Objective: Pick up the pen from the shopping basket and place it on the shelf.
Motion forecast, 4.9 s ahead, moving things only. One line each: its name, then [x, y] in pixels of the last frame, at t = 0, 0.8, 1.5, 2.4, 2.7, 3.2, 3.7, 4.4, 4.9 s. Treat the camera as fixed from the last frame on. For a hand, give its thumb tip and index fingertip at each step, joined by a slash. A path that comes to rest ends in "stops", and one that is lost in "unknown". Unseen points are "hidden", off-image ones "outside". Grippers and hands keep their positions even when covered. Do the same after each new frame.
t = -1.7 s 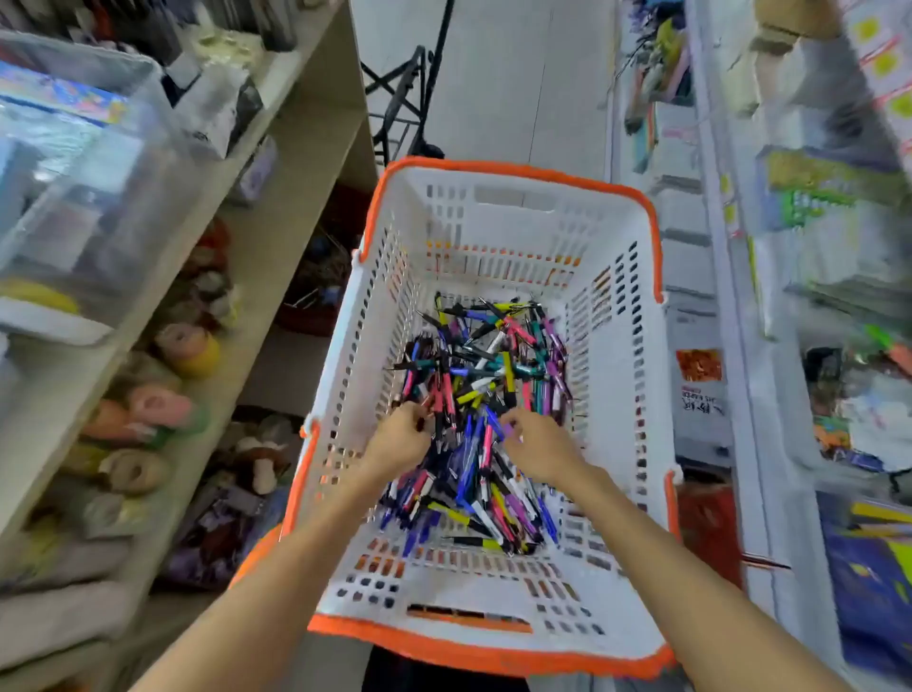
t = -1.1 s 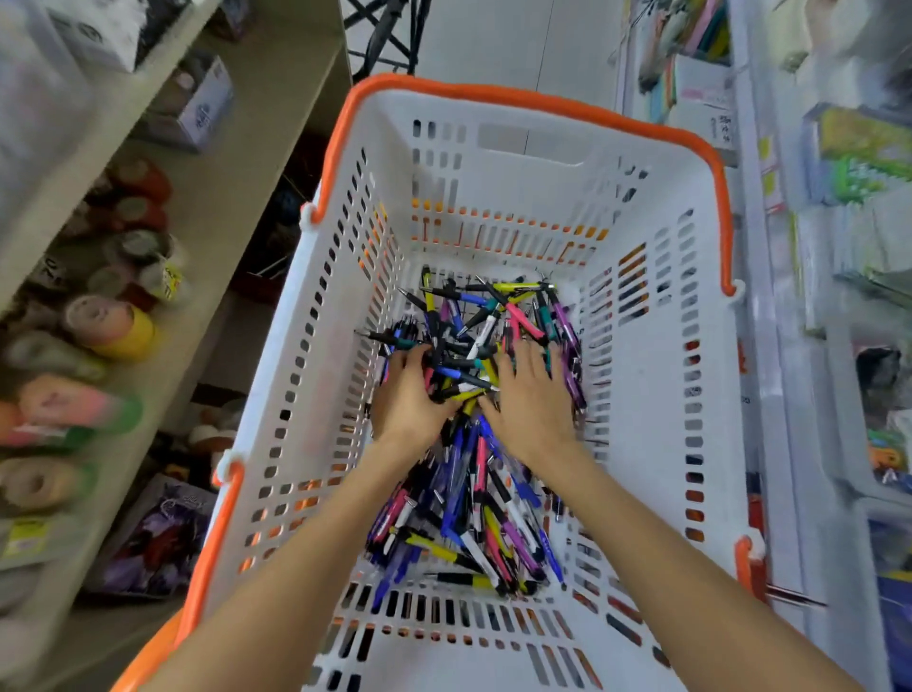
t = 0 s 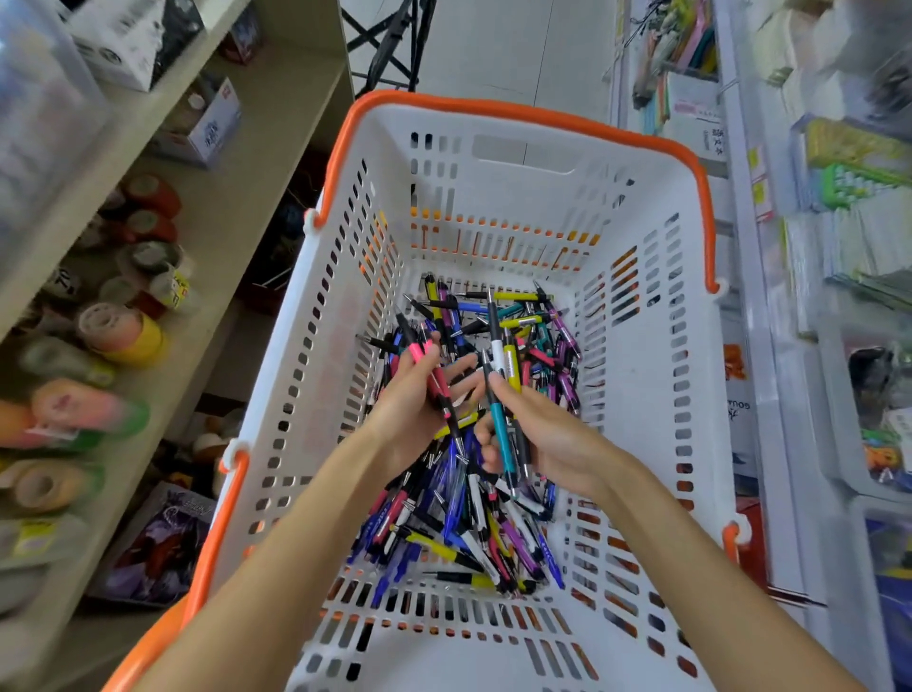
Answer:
pink pen with black grip: [432, 374] [445, 383] hidden [433, 380] [440, 387] [446, 369] [397, 339] [464, 383] [441, 370]
yellow pen with black grip: [513, 371] [509, 385] [508, 391] [521, 334] [517, 323] [523, 313] [545, 395] [534, 321] [502, 375]
white pen with black grip: [497, 354] [485, 378] [474, 398] [486, 403] [479, 392] [472, 357] [419, 333] hidden hidden
teal pen with black grip: [502, 432] [495, 444] [454, 422] [449, 450] [442, 455] [464, 430] [487, 402] [494, 388] [456, 356]
left hand: [439, 344]/[446, 333] [469, 388]/[482, 382] [433, 373]/[453, 365] [460, 358]/[466, 394] [466, 372]/[486, 392] [470, 357]/[487, 378] [426, 330]/[443, 327] [490, 384]/[509, 393] [477, 358]/[493, 382]
right hand: [483, 375]/[466, 402] [490, 396]/[492, 388] [491, 403]/[497, 411] [474, 363]/[490, 380] [471, 357]/[493, 367] [484, 326]/[484, 334] [515, 418]/[505, 410] [512, 331]/[507, 344] [494, 374]/[504, 363]

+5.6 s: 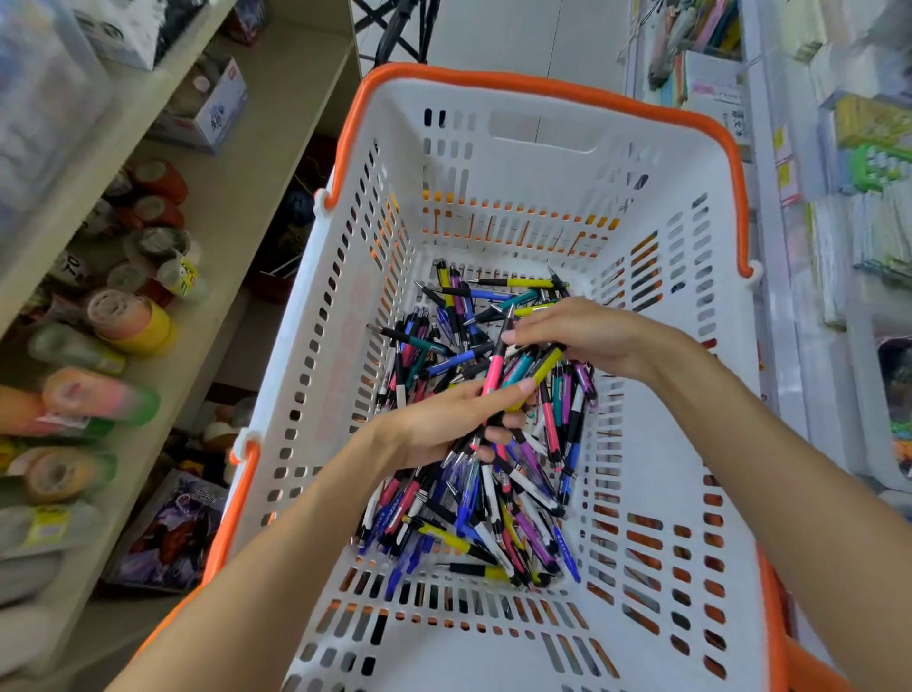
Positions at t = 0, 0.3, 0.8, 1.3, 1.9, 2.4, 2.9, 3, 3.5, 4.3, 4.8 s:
pink pen with black grip: [493, 374] [540, 275] [510, 338] [190, 332] hidden hidden hidden hidden hidden hidden hidden
yellow pen with black grip: [543, 370] [497, 341] [464, 312] hidden hidden hidden hidden hidden hidden hidden hidden
white pen with black grip: hidden hidden [450, 316] [210, 310] hidden hidden hidden hidden hidden hidden hidden
teal pen with black grip: [516, 372] [475, 348] [437, 330] [130, 348] hidden hidden hidden hidden hidden hidden hidden
left hand: [535, 381]/[523, 410] [505, 351]/[507, 375] [486, 330]/[527, 322] [259, 362]/[328, 360] unknown
right hand: [495, 335]/[492, 345] [588, 246]/[581, 252] [509, 370]/[524, 354] [336, 255]/[316, 302] unknown

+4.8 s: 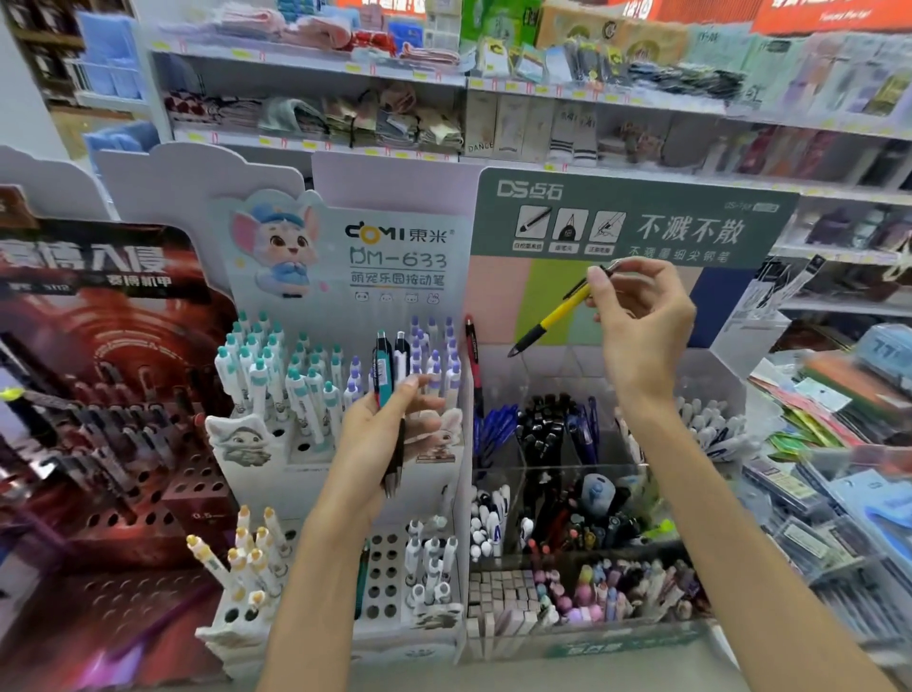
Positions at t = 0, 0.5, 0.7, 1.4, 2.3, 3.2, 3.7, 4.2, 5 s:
yellow pen with black grip: [560, 310] [485, 359] [490, 362] [490, 362] [490, 362] [490, 362] [490, 362] [490, 362] hidden
white pen with black grip: [402, 365] [424, 384] [442, 381] [559, 306] [495, 354] [497, 353] hidden hidden hidden
pink pen with black grip: hidden [411, 378] [421, 375] [431, 382] [432, 395] [514, 353] [500, 360] hidden hidden
teal pen with black grip: [383, 382] [397, 385] [405, 383] [413, 399] [412, 393] [426, 396] [449, 360] [505, 334] hidden
left hand: [418, 375]/[437, 379] [430, 383]/[440, 413] [441, 385]/[450, 415] [445, 381]/[469, 375] [439, 386]/[463, 394] [429, 352]/[456, 381] [459, 339]/[467, 334] [507, 306]/[501, 278] [594, 367]/[598, 354]
right hand: [592, 268]/[611, 267] [480, 344]/[491, 342] [485, 312]/[495, 321] [592, 282]/[592, 269] [496, 330]/[501, 323] [517, 320]/[515, 312] [506, 310]/[519, 320] [542, 361]/[528, 361] [639, 415]/[627, 412]

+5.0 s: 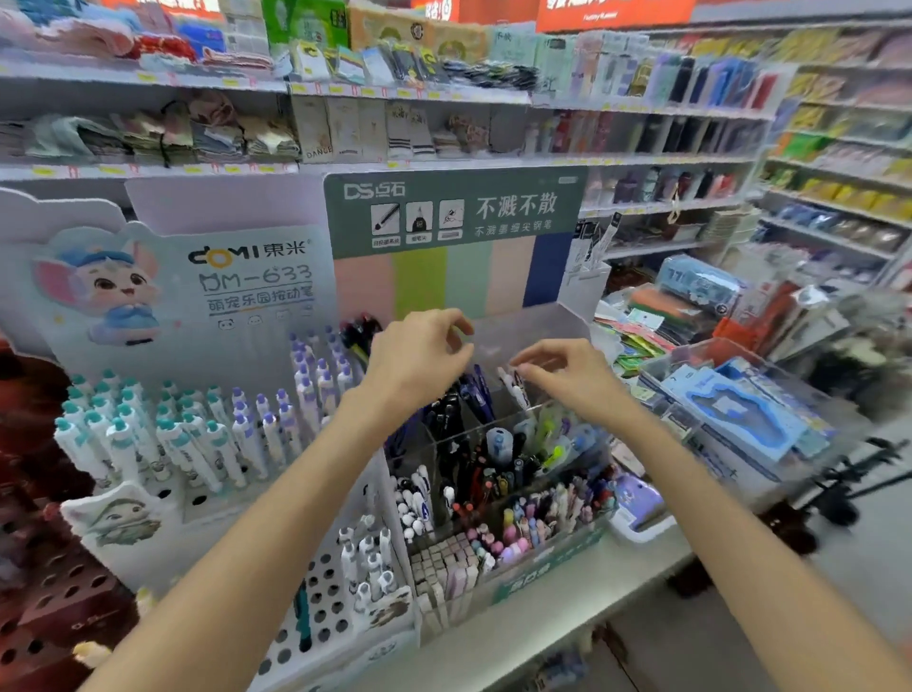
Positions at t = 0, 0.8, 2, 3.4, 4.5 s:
left hand: [473, 337]/[474, 326] outside outside outside outside
right hand: [518, 368]/[509, 369] outside outside outside outside

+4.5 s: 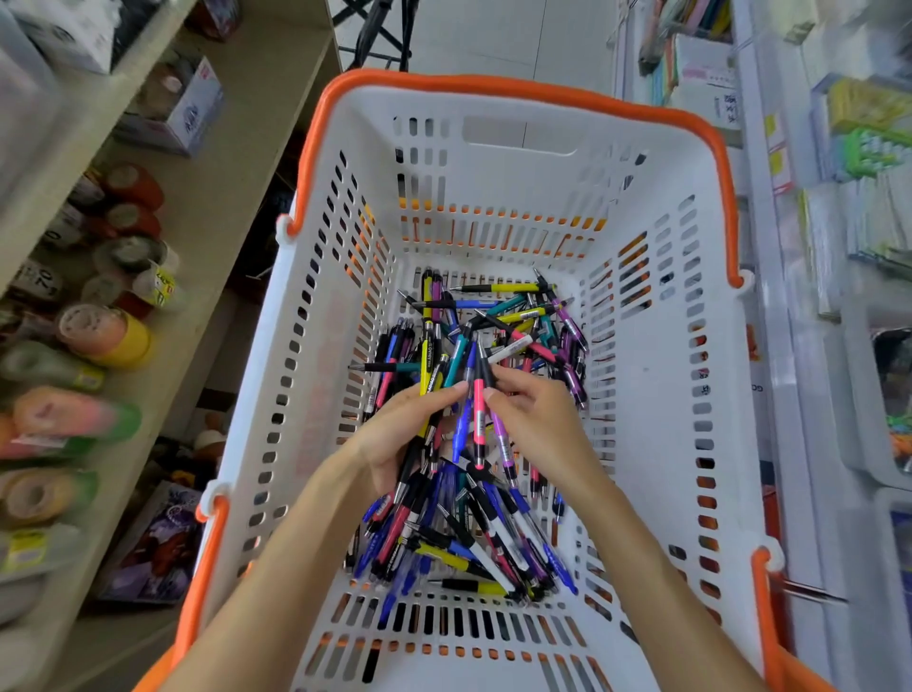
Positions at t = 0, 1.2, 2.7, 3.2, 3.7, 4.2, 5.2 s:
bunch of colored pens: [433, 399] [444, 406] [435, 410] [449, 429] [415, 395] [437, 421] [449, 451]
blue and clear pen: [465, 414] [463, 420] [461, 373] [510, 372] [472, 371] [468, 454] [470, 493]
pink pen with gray top: [479, 407] [506, 410] [456, 417] [461, 436] [432, 403] [453, 440] [461, 475]
left hand: [475, 382]/[486, 401] [481, 399]/[493, 410] [478, 374]/[483, 403] [498, 419]/[489, 432] [436, 346]/[454, 332] [490, 408]/[512, 411] [503, 473]/[524, 461]
right hand: [479, 384]/[479, 359] [506, 364]/[509, 367] [496, 382]/[496, 408] [545, 316]/[537, 336] [497, 400]/[506, 398] [525, 338]/[510, 336] [491, 407]/[486, 403]

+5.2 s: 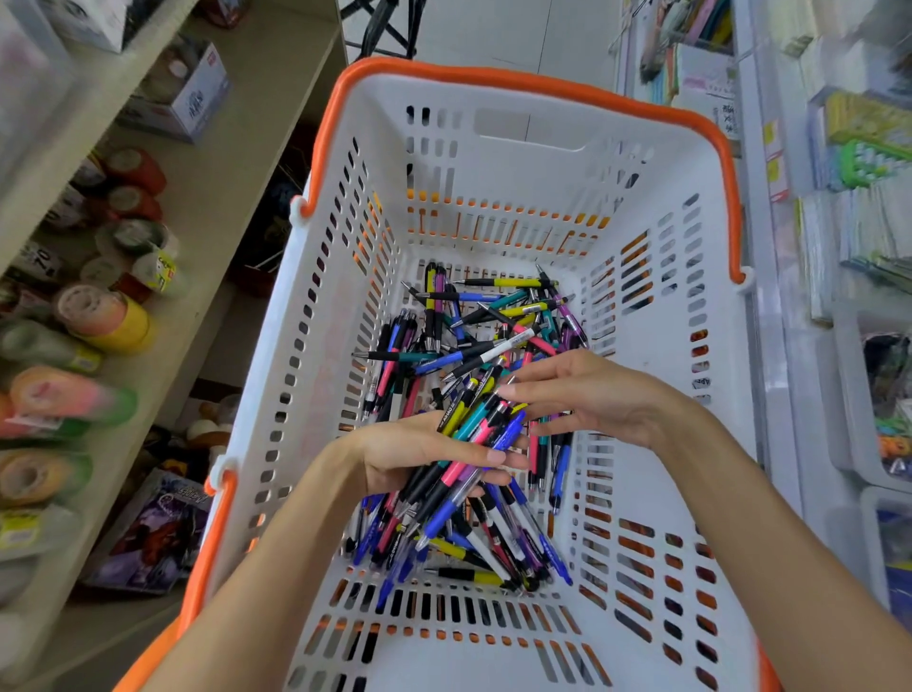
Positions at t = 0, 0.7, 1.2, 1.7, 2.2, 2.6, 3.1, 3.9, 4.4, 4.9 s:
bunch of colored pens: [453, 435] [451, 427] [439, 412] [426, 393] [431, 390] [330, 382] hidden hidden hidden hidden
blue and clear pen: [473, 477] [471, 462] [461, 415] [452, 382] [467, 391] [396, 393] hidden hidden hidden hidden
pink pen with gray top: [465, 459] [495, 383] [525, 299] [427, 352] [409, 361] [288, 353] hidden hidden hidden hidden
left hand: [507, 457]/[526, 447] [501, 422]/[519, 434] [463, 366]/[487, 387] [424, 355]/[437, 361] [469, 364]/[480, 365] [378, 343]/[407, 328] unknown
right hand: [495, 393]/[489, 390] [531, 321]/[511, 317] [611, 272]/[596, 263] [484, 390]/[479, 383] [482, 395]/[476, 419] [410, 442]/[403, 483] unknown

